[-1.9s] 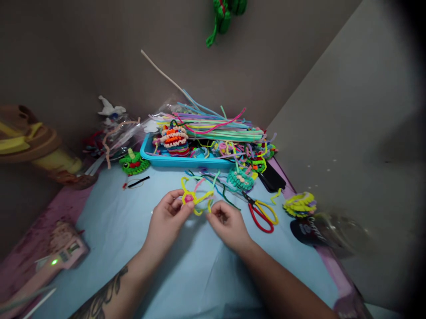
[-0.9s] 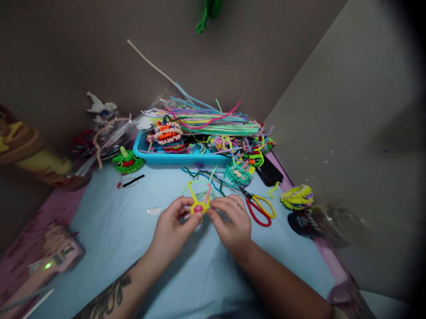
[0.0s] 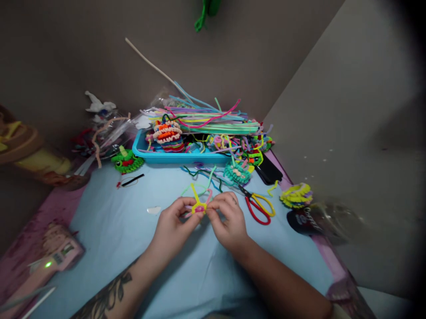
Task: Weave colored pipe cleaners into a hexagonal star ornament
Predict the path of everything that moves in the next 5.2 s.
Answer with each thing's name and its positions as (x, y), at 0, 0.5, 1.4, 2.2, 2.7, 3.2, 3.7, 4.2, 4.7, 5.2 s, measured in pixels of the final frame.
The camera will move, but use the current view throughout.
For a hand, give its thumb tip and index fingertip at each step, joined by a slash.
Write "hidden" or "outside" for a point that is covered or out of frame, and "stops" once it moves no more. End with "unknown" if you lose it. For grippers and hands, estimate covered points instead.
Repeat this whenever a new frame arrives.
yellow and pink pipe cleaner star ornament: (199, 208) (180, 192) (196, 205) (201, 210) (198, 208) (199, 211) (199, 209) (206, 201) (197, 207) (195, 206)
left hand: (202, 211)/(198, 206) (185, 194)/(180, 189) (203, 208)/(196, 205) (201, 216)/(201, 213) (202, 213)/(197, 207) (206, 217)/(198, 209) (198, 214)/(198, 205) (198, 209)/(194, 205) (200, 209)/(200, 213) (199, 207)/(196, 216)
right hand: (211, 208)/(208, 210) (200, 212)/(201, 217) (207, 209)/(203, 207) (202, 214)/(208, 216) (209, 209)/(209, 211) (208, 210)/(202, 206) (206, 210)/(205, 209) (213, 202)/(214, 208) (216, 207)/(212, 201) (217, 203)/(214, 206)

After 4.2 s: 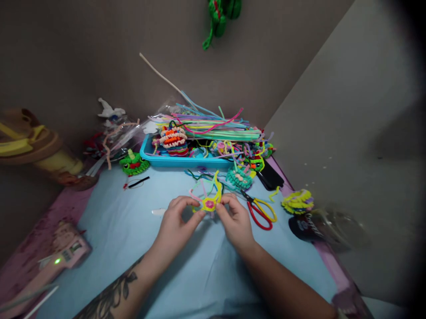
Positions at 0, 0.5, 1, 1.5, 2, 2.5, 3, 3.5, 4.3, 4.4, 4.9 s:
yellow and pink pipe cleaner star ornament: (210, 204) (201, 209) (199, 208) (196, 211) (194, 206) (199, 213) (191, 202) (199, 207) (206, 205) (203, 207) (202, 209)
left hand: (202, 211)/(199, 208) (204, 211)/(204, 215) (203, 209)/(200, 218) (201, 215)/(196, 226) (201, 209)/(207, 215) (206, 218)/(216, 222) (200, 207)/(201, 212) (206, 213)/(202, 217) (210, 217)/(207, 214) (209, 214)/(207, 215) (207, 215)/(205, 222)
right hand: (217, 204)/(218, 211) (220, 209)/(216, 203) (221, 206)/(217, 209) (230, 204)/(229, 210) (235, 195)/(232, 185) (231, 204)/(228, 202) (229, 196)/(229, 188) (209, 208)/(209, 210) (216, 202)/(214, 209) (213, 204)/(211, 211) (226, 200)/(220, 194)

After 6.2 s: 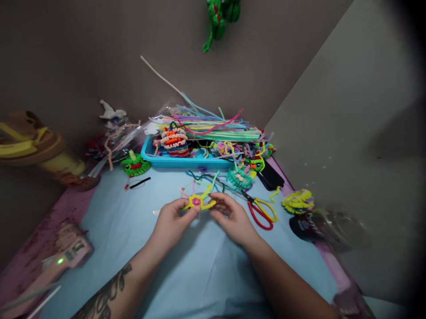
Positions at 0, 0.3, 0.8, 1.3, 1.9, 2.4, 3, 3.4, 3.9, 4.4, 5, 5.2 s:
yellow and pink pipe cleaner star ornament: (196, 202) (197, 202) (195, 200) (196, 202) (203, 207) (205, 210) (192, 198) stops
left hand: (201, 208)/(200, 212) (202, 209)/(202, 213) (201, 205)/(202, 210) (204, 207)/(204, 210) (210, 214)/(209, 217) (211, 216)/(211, 217) (198, 201)/(201, 201) (194, 199)/(197, 196) (193, 199)/(197, 195) (194, 203)/(197, 201) (194, 201)/(198, 197) (194, 201)/(196, 198)
right hand: (212, 214)/(209, 196) (210, 211)/(213, 197) (210, 206)/(215, 204) (213, 211)/(201, 207) (215, 212)/(210, 207) (215, 210)/(209, 212) (220, 204)/(215, 205) (225, 203)/(223, 201) (209, 209)/(212, 208) (216, 212)/(215, 207) (215, 216)/(217, 207) (217, 216)/(217, 207)

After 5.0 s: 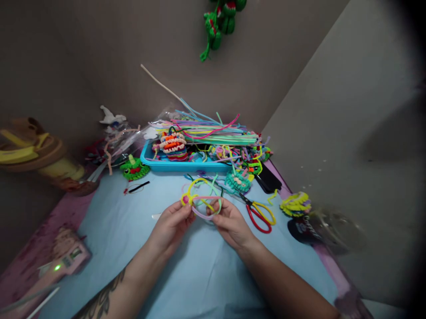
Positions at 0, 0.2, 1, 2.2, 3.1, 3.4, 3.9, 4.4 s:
yellow and pink pipe cleaner star ornament: (188, 200) (188, 200) (189, 200) (183, 197) (206, 214) (205, 213) (190, 201) (193, 206)
left hand: (193, 205)/(196, 201) (193, 205)/(195, 201) (195, 205)/(197, 205) (190, 200)/(192, 203) (208, 219)/(210, 224) (207, 219)/(209, 222) (195, 203)/(197, 210) (197, 208)/(195, 217)
right hand: (214, 220)/(216, 211) (216, 220)/(216, 210) (214, 217)/(216, 209) (214, 215)/(212, 210) (214, 213)/(212, 218) (212, 213)/(211, 217) (207, 224)/(199, 227) (209, 222)/(209, 218)

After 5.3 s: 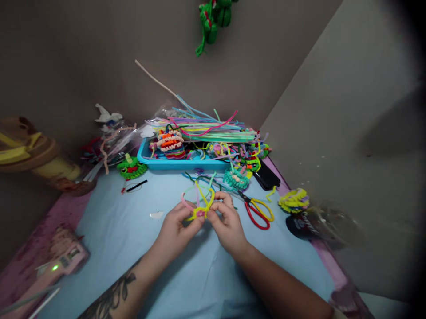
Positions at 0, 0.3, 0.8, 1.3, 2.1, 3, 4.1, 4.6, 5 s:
yellow and pink pipe cleaner star ornament: (201, 213) (199, 211) (200, 214) (201, 214) (202, 215) (207, 205) (193, 203) stops
left hand: (205, 216)/(206, 221) (203, 214)/(204, 221) (204, 219)/(202, 229) (204, 218)/(204, 228) (205, 220)/(205, 228) (197, 210)/(197, 211) (197, 203)/(197, 215) (196, 204)/(195, 209) (194, 203)/(195, 207)
right hand: (209, 210)/(208, 216) (212, 211)/(213, 207) (211, 210)/(208, 211) (210, 211)/(207, 211) (211, 214)/(208, 217) (213, 202)/(212, 209) (212, 210)/(210, 211) (204, 213)/(200, 210) (201, 215)/(201, 208)

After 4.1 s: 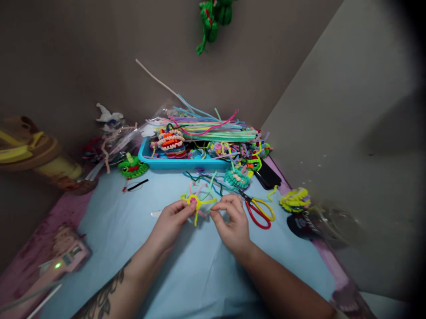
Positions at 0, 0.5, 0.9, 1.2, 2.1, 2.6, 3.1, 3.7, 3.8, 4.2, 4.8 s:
yellow and pink pipe cleaner star ornament: (194, 202) (194, 201) (192, 200) (195, 202) (192, 200) (190, 202) (191, 202) (197, 208) (199, 209) (199, 210) (200, 216)
left hand: (198, 202)/(198, 214) (197, 203)/(196, 208) (195, 201)/(196, 206) (198, 203)/(199, 209) (195, 202)/(196, 209) (196, 204)/(198, 209) (194, 202)/(190, 214) (202, 210)/(200, 220) (202, 212)/(204, 218) (203, 212)/(204, 219) (204, 217)/(198, 231)
right hand: (213, 209)/(211, 210) (204, 211)/(201, 209) (202, 214)/(202, 207) (208, 212)/(205, 214) (206, 212)/(199, 205) (207, 216)/(195, 206) (208, 220)/(211, 212) (207, 213)/(204, 210) (208, 211)/(206, 212) (207, 209)/(207, 211) (213, 212)/(210, 215)

